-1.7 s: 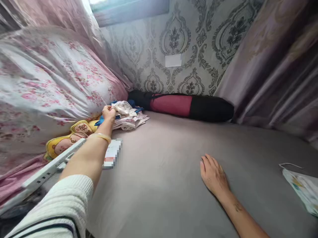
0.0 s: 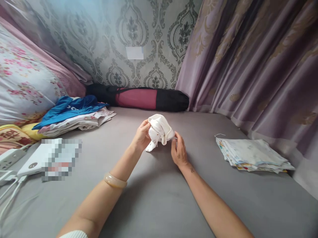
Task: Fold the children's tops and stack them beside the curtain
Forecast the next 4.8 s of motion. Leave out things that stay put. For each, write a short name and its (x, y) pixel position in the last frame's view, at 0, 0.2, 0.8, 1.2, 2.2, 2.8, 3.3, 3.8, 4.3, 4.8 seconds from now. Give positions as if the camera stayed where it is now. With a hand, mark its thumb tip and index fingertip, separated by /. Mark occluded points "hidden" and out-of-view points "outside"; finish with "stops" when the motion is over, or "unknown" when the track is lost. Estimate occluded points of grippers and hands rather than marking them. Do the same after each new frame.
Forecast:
white patterned baby top: (160, 131) (160, 133) (168, 137) (168, 139) (154, 156) (159, 123) (156, 121) (155, 132) (160, 112) (162, 123)
left hand: (154, 122)/(152, 121) (155, 125)/(153, 124) (152, 127)/(151, 125) (155, 127)/(154, 127) (120, 114)/(122, 111) (142, 95)/(142, 98) (141, 90)/(139, 92) (147, 102)/(145, 103) (149, 103)/(148, 106) (146, 97)/(145, 99)
right hand: (174, 140)/(173, 132) (173, 140)/(169, 137) (194, 130)/(187, 124) (182, 130)/(181, 128) (192, 122)/(187, 122) (184, 98)/(183, 103) (181, 97)/(181, 102) (174, 108)/(174, 113) (178, 108)/(176, 110) (180, 100)/(181, 102)

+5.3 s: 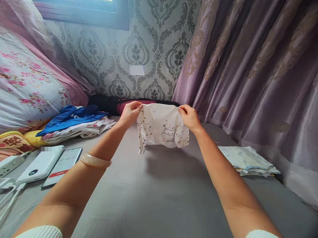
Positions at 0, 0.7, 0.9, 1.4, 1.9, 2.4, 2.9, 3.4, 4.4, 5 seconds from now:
white patterned baby top: (161, 126) (156, 135) (154, 142) (147, 168) (153, 167) (154, 166) (155, 160) (155, 155) (155, 150) (155, 150)
left hand: (146, 106)/(144, 108) (135, 113)/(137, 113) (130, 120)/(133, 118) (126, 127)/(128, 128) (139, 136)/(140, 138) (144, 138)/(145, 139) (149, 135)/(148, 136) (149, 131)/(148, 132) (129, 144)/(125, 146) (124, 139)/(119, 141)
right hand: (178, 108)/(177, 110) (176, 116)/(175, 118) (177, 123)/(177, 125) (174, 130)/(175, 132) (169, 139)/(169, 141) (168, 141)/(168, 143) (167, 137)/(168, 139) (167, 133)/(167, 135) (180, 147)/(183, 149) (189, 145)/(190, 147)

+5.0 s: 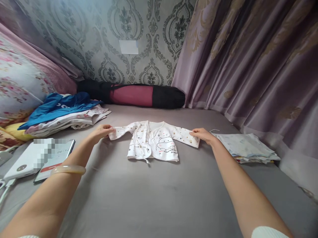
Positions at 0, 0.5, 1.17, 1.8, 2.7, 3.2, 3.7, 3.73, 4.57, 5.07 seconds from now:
right hand: (189, 134)/(190, 135) (194, 131)/(192, 131) (178, 162)/(177, 151) (180, 159)/(177, 150) (152, 154)/(152, 152) (161, 145)/(159, 147) (156, 144)/(154, 145) (156, 144)/(154, 145) (156, 146)/(154, 151) (159, 136)/(162, 134)

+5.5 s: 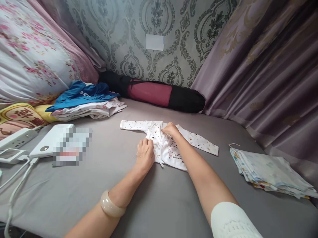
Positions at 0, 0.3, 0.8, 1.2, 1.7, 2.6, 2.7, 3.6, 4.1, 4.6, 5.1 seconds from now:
left hand: (149, 149)/(152, 146) (156, 148)/(154, 140) (154, 147)/(153, 140) (152, 145)/(153, 138) (155, 147)/(156, 140) (160, 146)/(157, 148) (161, 148)/(157, 151) (158, 150)/(157, 153) (162, 149)/(164, 139) (163, 149)/(162, 145) (166, 154)/(165, 144)
right hand: (164, 130)/(165, 129) (165, 131)/(166, 129) (158, 129)/(157, 128) (139, 129)/(140, 126) (133, 125)/(134, 127) (166, 125)/(163, 125) (172, 132)/(169, 131) (168, 139)/(167, 132) (168, 150)/(169, 142) (170, 139)/(171, 133) (172, 129)/(176, 125)

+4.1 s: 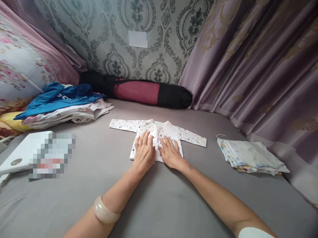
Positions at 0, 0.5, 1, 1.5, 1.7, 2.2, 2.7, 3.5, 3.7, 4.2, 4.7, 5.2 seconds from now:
left hand: (153, 147)/(155, 137) (154, 146)/(153, 143) (157, 152)/(157, 142) (145, 145)/(142, 138) (138, 143)/(135, 139) (136, 145)/(134, 144) (137, 143)/(135, 144) (149, 143)/(149, 137) (154, 149)/(155, 141) (154, 151)/(154, 142) (154, 150)/(155, 142) (162, 143)/(158, 141)
right hand: (160, 148)/(160, 139) (161, 136)/(162, 130) (163, 126)/(166, 122) (161, 140)/(163, 132) (160, 150)/(161, 141) (145, 147)/(148, 138) (144, 129)/(147, 123) (158, 139)/(159, 131) (156, 145)/(158, 137) (164, 143)/(167, 135) (171, 139)/(173, 133) (172, 154)/(173, 144)

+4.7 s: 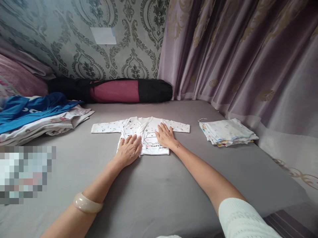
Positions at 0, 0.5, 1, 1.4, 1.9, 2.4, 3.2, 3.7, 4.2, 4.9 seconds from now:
left hand: (140, 145)/(141, 138) (147, 137)/(143, 136) (161, 129)/(164, 124) (162, 128)/(162, 123) (163, 128)/(162, 123) (163, 127)/(163, 124) (163, 129)/(163, 123) (164, 129)/(163, 123) (165, 129)/(163, 123) (145, 120)/(145, 119)
right hand: (156, 132)/(158, 126) (157, 144)/(159, 135) (165, 127)/(164, 124) (165, 127)/(167, 124) (177, 128)/(179, 124) (189, 128)/(189, 126) (187, 124)/(186, 123) (184, 109)/(184, 110) (172, 105)/(174, 107) (162, 109)/(166, 109)

